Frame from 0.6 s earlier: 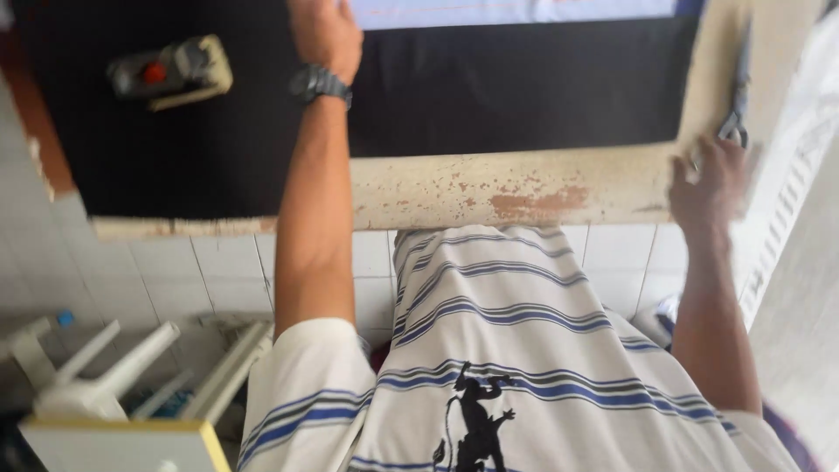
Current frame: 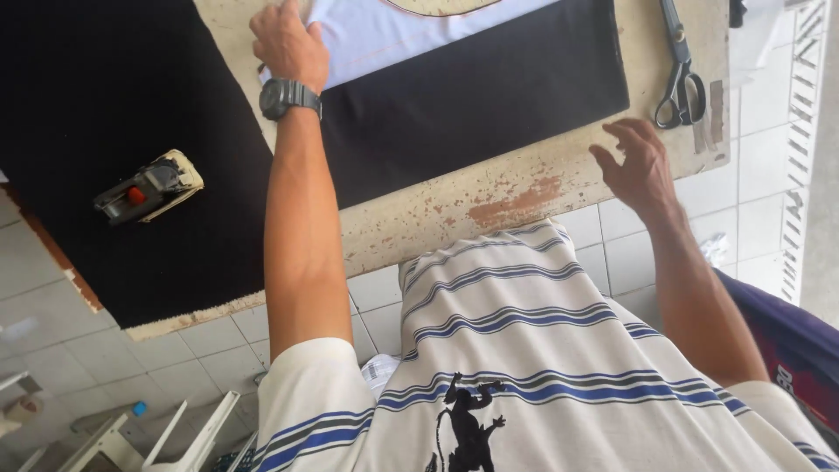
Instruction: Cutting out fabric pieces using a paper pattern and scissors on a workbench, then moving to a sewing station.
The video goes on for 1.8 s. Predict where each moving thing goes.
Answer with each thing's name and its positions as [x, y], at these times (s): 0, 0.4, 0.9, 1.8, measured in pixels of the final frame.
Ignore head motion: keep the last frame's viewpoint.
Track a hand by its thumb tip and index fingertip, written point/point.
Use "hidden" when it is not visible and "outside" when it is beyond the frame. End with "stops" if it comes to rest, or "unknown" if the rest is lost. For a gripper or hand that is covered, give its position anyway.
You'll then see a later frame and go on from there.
black fabric piece with pale lavender pattern layer: [452, 81] [464, 99] [464, 98] [466, 129]
left hand: [314, 26]/outside [371, 151]/[374, 144] [365, 127]/[314, 82] [458, 141]/[438, 130]
right hand: [594, 148]/[603, 126] [605, 0]/[610, 9] unknown

